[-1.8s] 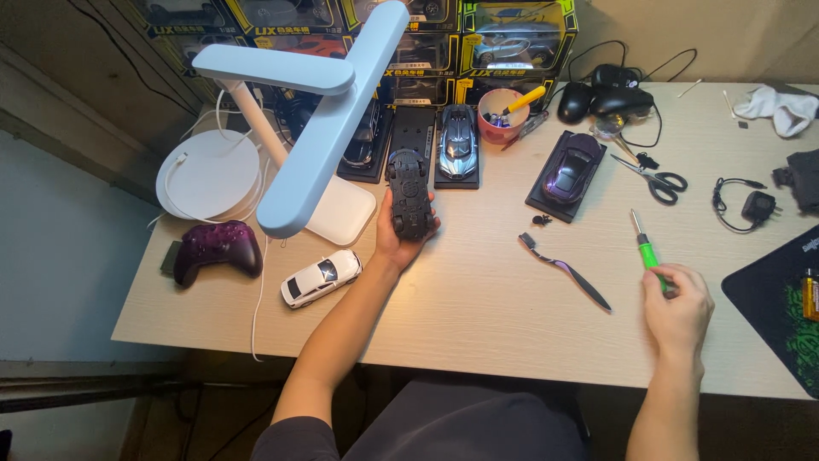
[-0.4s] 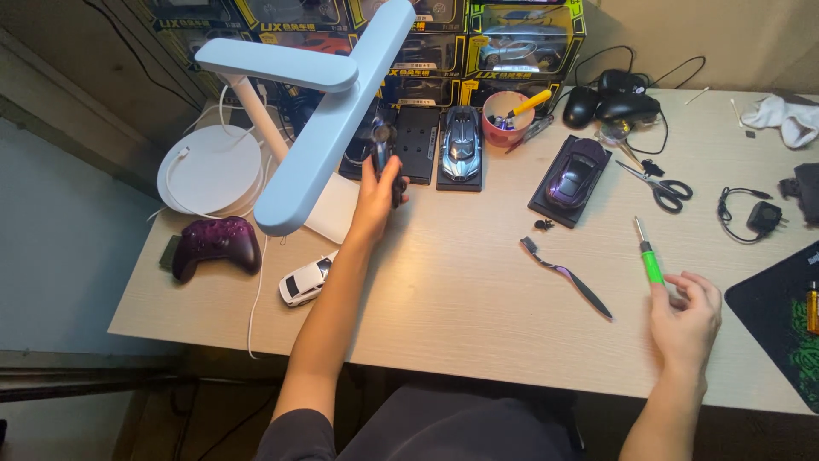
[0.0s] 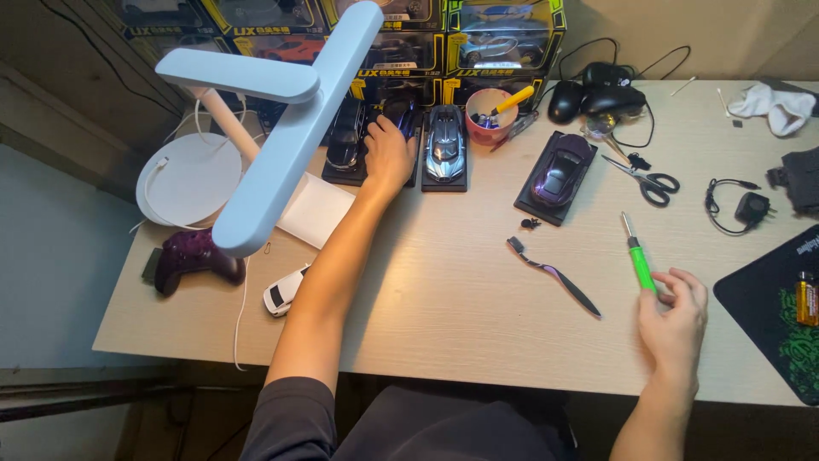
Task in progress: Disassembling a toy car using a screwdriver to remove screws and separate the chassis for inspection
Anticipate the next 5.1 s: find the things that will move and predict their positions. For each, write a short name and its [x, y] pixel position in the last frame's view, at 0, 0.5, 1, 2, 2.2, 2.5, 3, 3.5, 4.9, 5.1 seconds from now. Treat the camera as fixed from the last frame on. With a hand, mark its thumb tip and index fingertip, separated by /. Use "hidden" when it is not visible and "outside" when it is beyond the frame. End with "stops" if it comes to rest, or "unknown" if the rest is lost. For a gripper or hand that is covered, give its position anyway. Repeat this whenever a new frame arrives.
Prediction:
dark blue toy car: [401, 117] [402, 123] [403, 134] [402, 143] [402, 145] [398, 147] [470, 163] [475, 150] [480, 158] [481, 159]
black display base: [407, 177] [407, 177] [383, 194] [400, 134] [398, 132] [412, 217] [488, 201] [478, 195] [492, 193] [492, 193]
green screwdriver: [639, 259] [644, 260] [645, 263] [643, 265] [641, 264] [604, 268] stops
left hand: [413, 137]/[377, 116] [418, 154]/[385, 126] [416, 171]/[384, 140] [422, 168]/[377, 150] [423, 175]/[376, 150] [416, 172]/[375, 158] [480, 209]/[460, 169] [466, 183]/[459, 166] [471, 195]/[459, 178] [472, 196]/[461, 178]
right hand: [650, 293]/[654, 277] [645, 290]/[654, 276] [642, 291]/[653, 277] [640, 291]/[652, 276] [639, 291]/[651, 276] [649, 287]/[661, 273] [495, 239]/[517, 160] [475, 225]/[495, 139] [482, 226]/[507, 132] [486, 230]/[508, 137]

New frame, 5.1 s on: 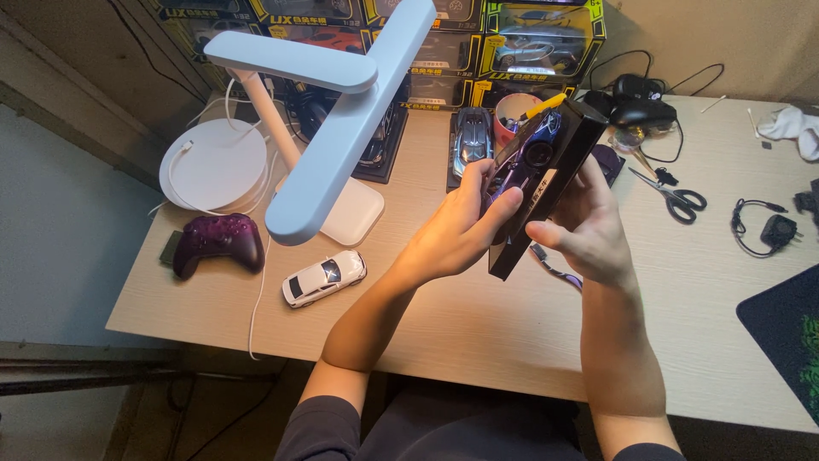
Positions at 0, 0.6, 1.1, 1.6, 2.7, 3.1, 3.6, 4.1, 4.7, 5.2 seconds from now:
dark blue toy car: [526, 159] [521, 167] [512, 179] hidden hidden hidden hidden hidden hidden hidden
black display base: [549, 191] [548, 194] [537, 198] [487, 203] [452, 213] [453, 213] [454, 214] [457, 215] [458, 216] [465, 222]
small black screw: [548, 229] [548, 229] [548, 229] [548, 229] [548, 229] [548, 229] [547, 227] [542, 218] [533, 203] [483, 229]
left hand: [517, 194]/[500, 177] [529, 191]/[507, 170] [531, 195]/[521, 192] [477, 182]/[499, 194] [426, 197]/[471, 202] [423, 196]/[468, 201] [424, 197]/[469, 203] [427, 197]/[473, 204] [428, 198]/[475, 206] [442, 201]/[481, 210]
right hand: [522, 230]/[552, 138] [521, 236]/[542, 145] [522, 229]/[520, 163] [563, 215]/[582, 156] [667, 232]/[660, 227] [554, 230]/[548, 216] [553, 235]/[544, 222] [552, 232]/[546, 227] [541, 210]/[533, 203] [489, 232]/[481, 226]

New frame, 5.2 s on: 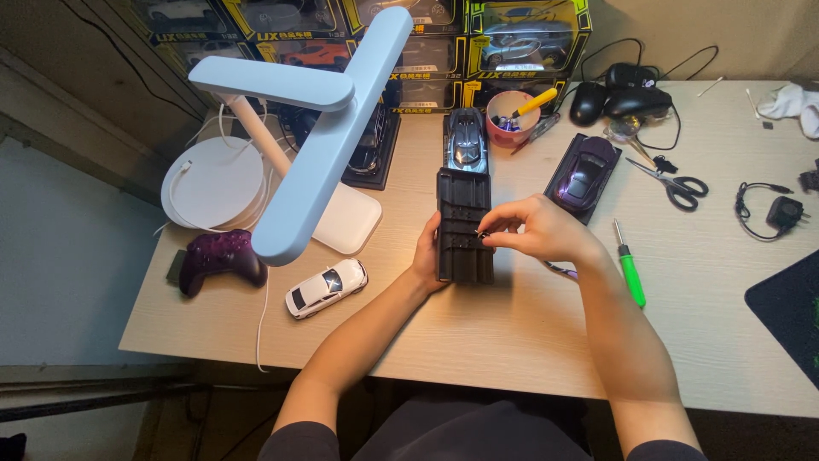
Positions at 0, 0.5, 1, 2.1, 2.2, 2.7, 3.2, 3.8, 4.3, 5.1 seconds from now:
small black screw: [480, 234] [464, 242] [467, 241] hidden hidden hidden hidden hidden hidden hidden
left hand: [439, 208]/[480, 213] [445, 212]/[481, 221] [451, 212]/[483, 223] [454, 211]/[481, 225] [453, 213]/[479, 229] [457, 217]/[484, 229] [453, 214]/[484, 227] stops
right hand: [486, 238]/[478, 232] [469, 243]/[463, 240] [471, 244]/[471, 243] [466, 235]/[475, 242] [463, 232]/[468, 235] [469, 233]/[483, 246] [469, 240]/[483, 251] [468, 245]/[478, 239] [464, 240]/[484, 250] [464, 239]/[485, 250]

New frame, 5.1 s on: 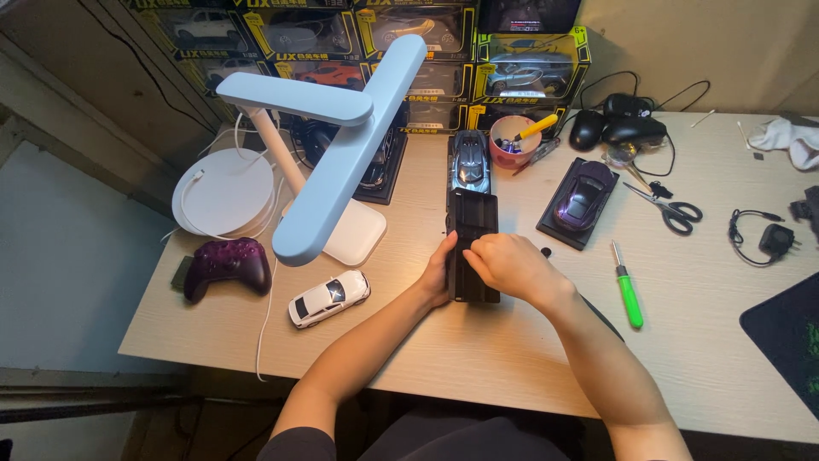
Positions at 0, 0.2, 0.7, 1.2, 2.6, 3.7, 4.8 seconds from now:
small black screw: [546, 252] hidden hidden hidden hidden hidden [517, 225]
right hand: [466, 254]/[486, 265] [472, 265]/[474, 256] [469, 263]/[477, 256] [467, 264]/[479, 257] [466, 262]/[477, 258] [483, 239]/[486, 234] [525, 228]/[517, 221]

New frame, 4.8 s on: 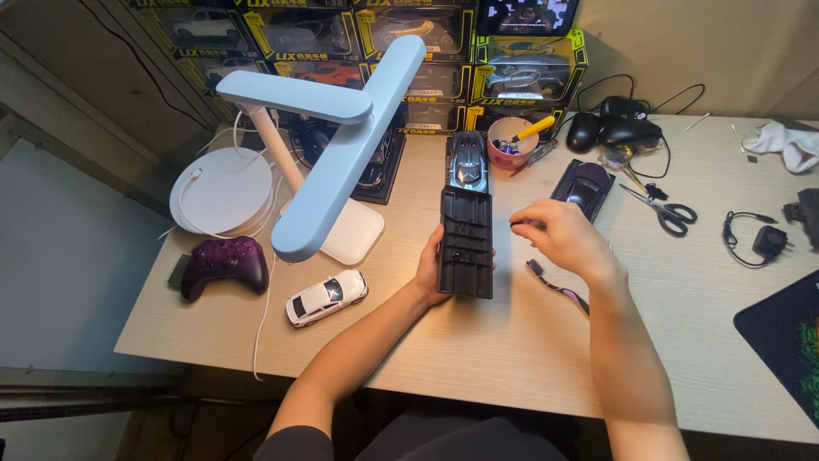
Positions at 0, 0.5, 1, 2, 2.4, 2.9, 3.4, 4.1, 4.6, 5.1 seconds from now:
small black screw: [513, 225] [479, 235] [483, 233] [479, 237] [481, 235] [483, 238] [479, 237] hidden hidden hidden
right hand: [521, 228]/[513, 222] [486, 238]/[481, 235] [489, 231]/[484, 232] [483, 238]/[482, 238] [486, 235]/[491, 236] [489, 239]/[493, 240] [485, 241]/[484, 235] [484, 232]/[482, 230] [483, 238]/[485, 229] [486, 243]/[485, 228]

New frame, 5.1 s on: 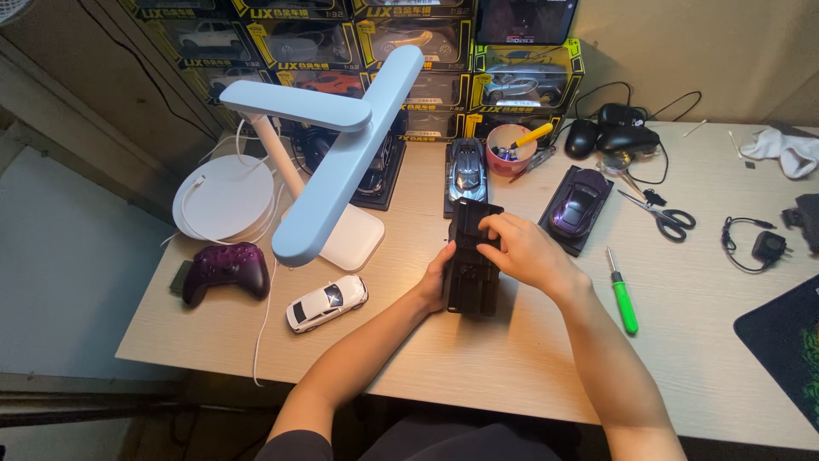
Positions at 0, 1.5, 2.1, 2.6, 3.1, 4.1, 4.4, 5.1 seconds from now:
right hand: [486, 248]/[484, 233] [481, 249]/[487, 240] [490, 246]/[490, 239] [485, 244]/[499, 251] [490, 251]/[484, 241] [491, 250]/[482, 245] [484, 253]/[489, 247] [484, 246]/[498, 245]

